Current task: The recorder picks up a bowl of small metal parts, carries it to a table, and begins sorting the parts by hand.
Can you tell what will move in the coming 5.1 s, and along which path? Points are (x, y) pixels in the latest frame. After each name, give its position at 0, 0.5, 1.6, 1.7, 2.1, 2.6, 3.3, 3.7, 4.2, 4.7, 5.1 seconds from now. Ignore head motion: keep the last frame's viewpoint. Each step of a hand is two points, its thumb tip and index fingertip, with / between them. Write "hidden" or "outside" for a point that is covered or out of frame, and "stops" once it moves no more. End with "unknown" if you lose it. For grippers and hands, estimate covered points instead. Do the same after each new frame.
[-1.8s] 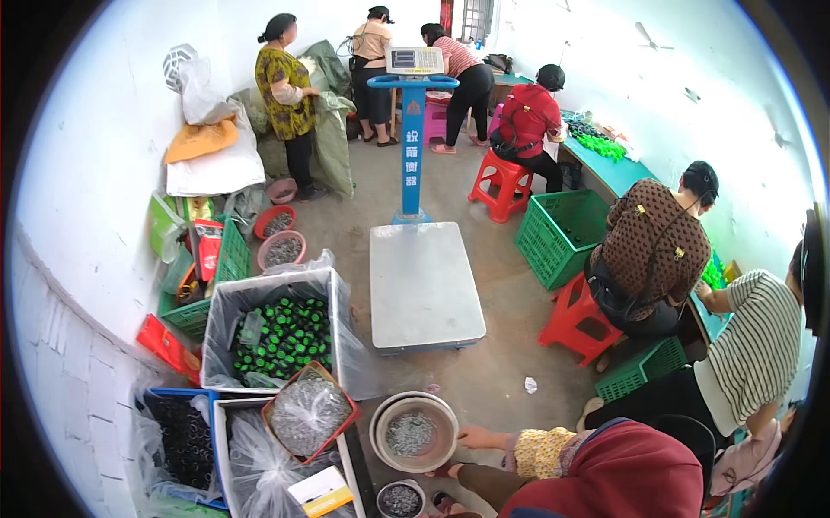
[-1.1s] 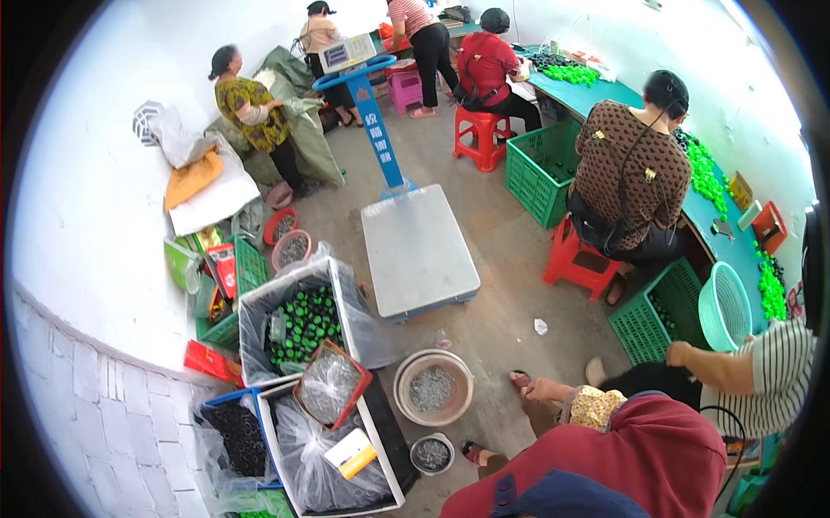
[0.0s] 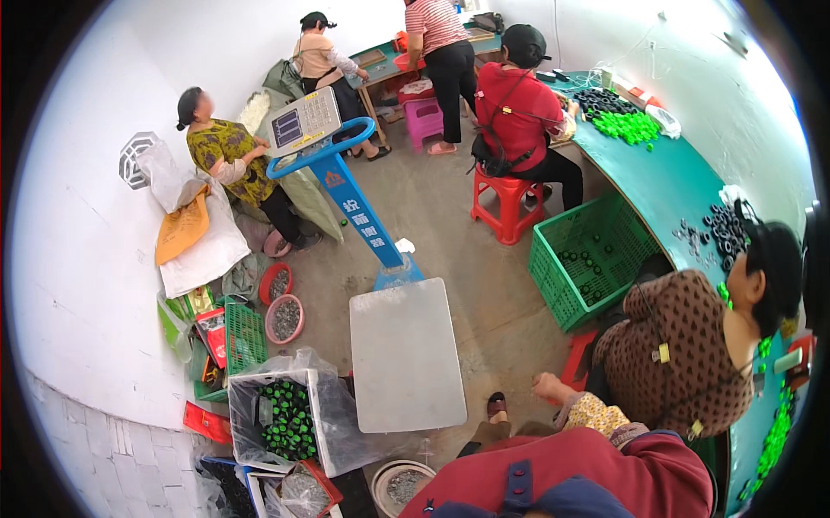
left hand: (450, 455)/(451, 457) (453, 326)/(455, 328) (409, 168)/(411, 168) (388, 169)/(390, 169) (373, 184)/(371, 186) (351, 128)/(352, 130) (350, 119)/(351, 120) (344, 126)/(344, 128) (347, 125)/(348, 124) (349, 120)/(349, 120) (353, 119)/(355, 121)
right hand: (535, 389)/(536, 389) (527, 284)/(528, 286) (438, 143)/(440, 146) (437, 138)/(439, 141) (428, 127)/(430, 129) (405, 106)/(407, 109) (408, 101)/(409, 103) (408, 106)/(409, 108) (408, 106)/(408, 107) (411, 102)/(412, 104) (414, 101)/(415, 103)

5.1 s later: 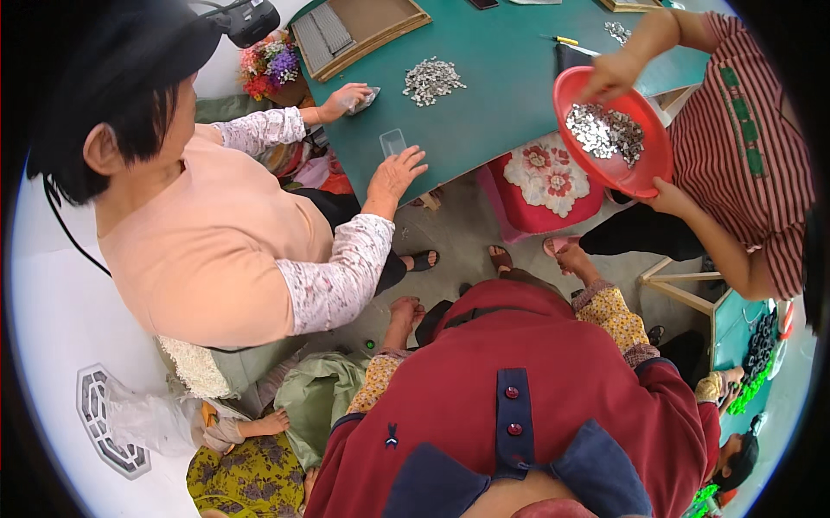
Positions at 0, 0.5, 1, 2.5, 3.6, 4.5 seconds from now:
left hand: (416, 302)/(419, 300) (423, 304)/(425, 302) (427, 304)/(431, 301) (433, 304)/(436, 302) stops
right hand: (558, 256)/(558, 259) (559, 257)/(562, 260) (564, 258)/(564, 260) (579, 290)/(578, 292) (578, 304)/(577, 306) (578, 300)/(576, 302)

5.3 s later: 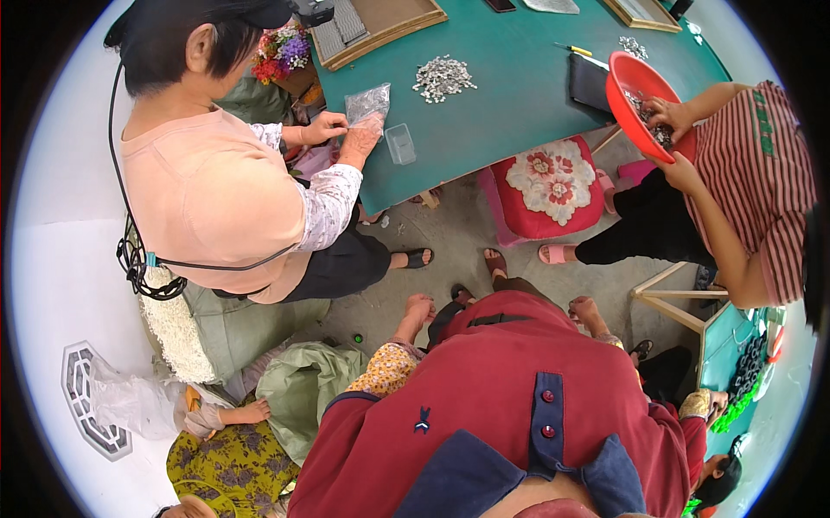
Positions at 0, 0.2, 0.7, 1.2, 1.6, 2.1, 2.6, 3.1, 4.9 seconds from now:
right hand: (571, 304)/(570, 306) (572, 305)/(570, 306) (569, 302)/(568, 304) (565, 305)/(564, 307) (558, 314)/(558, 310) (560, 307)/(560, 308) (561, 310)/(560, 309) (568, 304)/(566, 305) (555, 247)/(553, 247)

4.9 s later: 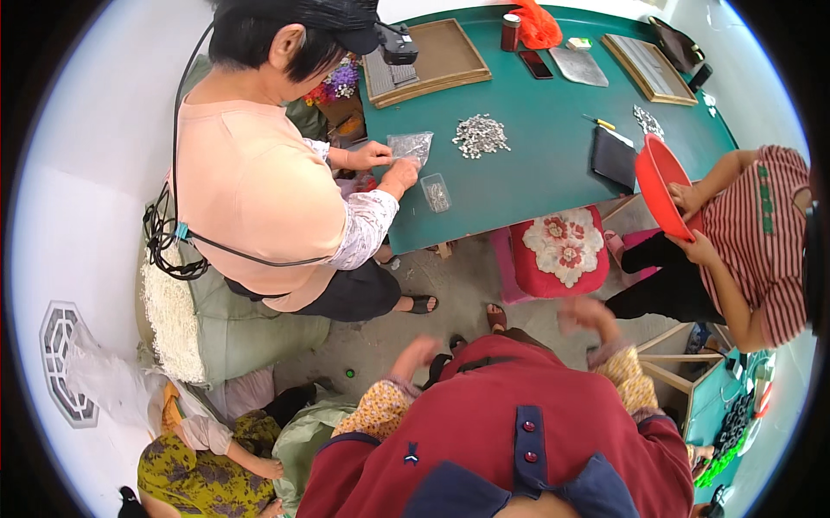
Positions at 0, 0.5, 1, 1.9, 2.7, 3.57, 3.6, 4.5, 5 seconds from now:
left hand: (438, 334)/(433, 335) (428, 344)/(429, 346) (420, 351)/(419, 354) (434, 352)/(435, 354) (434, 353)/(437, 352) stops
right hand: (565, 306)/(562, 306) (559, 376)/(561, 379) (559, 374)/(558, 376) (559, 367)/(559, 368) stops

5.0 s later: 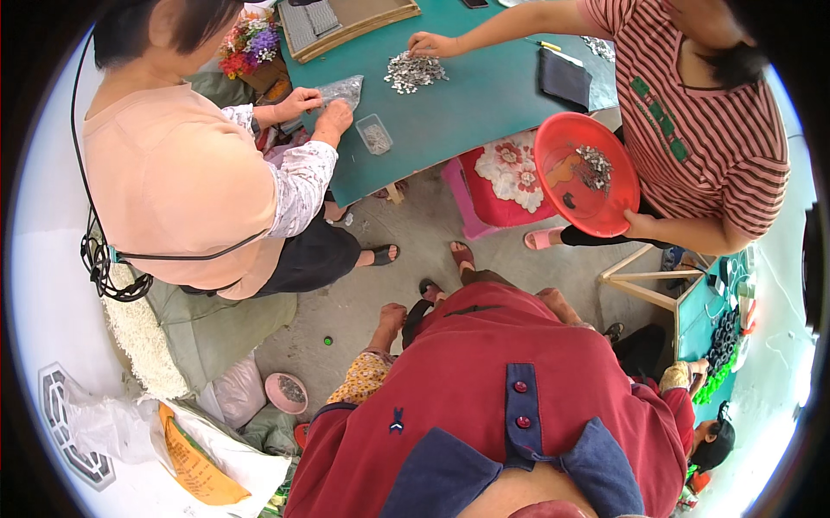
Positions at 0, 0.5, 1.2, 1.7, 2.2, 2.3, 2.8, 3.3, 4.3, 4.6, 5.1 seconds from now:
left hand: (405, 310)/(407, 309) (398, 318)/(400, 320) (392, 334)/(395, 334) (396, 345)/(401, 346) (396, 346)/(398, 347) (396, 340)/(400, 341) (400, 335)/(400, 337) (378, 367)/(378, 365) (394, 370)/(392, 368) (392, 375)/(391, 374) (385, 357)/(383, 356)
right hand: (537, 297)/(538, 298) (528, 297)/(533, 297) (518, 290)/(521, 293) (514, 286)/(518, 288) (513, 285)/(517, 285) (516, 286)/(520, 287) (529, 296)/(532, 298) (524, 238)/(525, 246) (535, 220)/(529, 216) (545, 216)/(531, 208) (551, 224)/(541, 215)

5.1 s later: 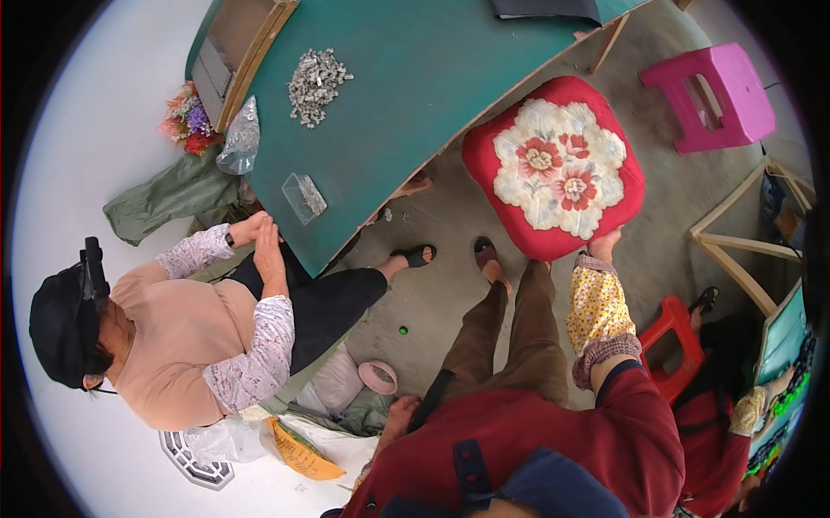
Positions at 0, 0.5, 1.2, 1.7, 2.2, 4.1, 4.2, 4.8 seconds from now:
pink plastic stool with red floral cushion: (554, 168) (570, 179) (561, 178) (561, 178) (561, 178) (561, 178) (561, 178) hidden
left hand: (417, 405)/(418, 400) (398, 380)/(401, 377) (412, 367)/(414, 363) (408, 333)/(412, 331) (406, 340)/(409, 342) (438, 350)/(440, 353) (442, 345)/(443, 348) (531, 329)/(533, 329)
right hand: (622, 214)/(608, 198) (632, 214)/(615, 205) (590, 278)/(588, 285) (579, 238)/(580, 243) (575, 250)/(574, 258) (455, 185)/(464, 185) (450, 181)/(458, 179) (417, 185)/(417, 179)

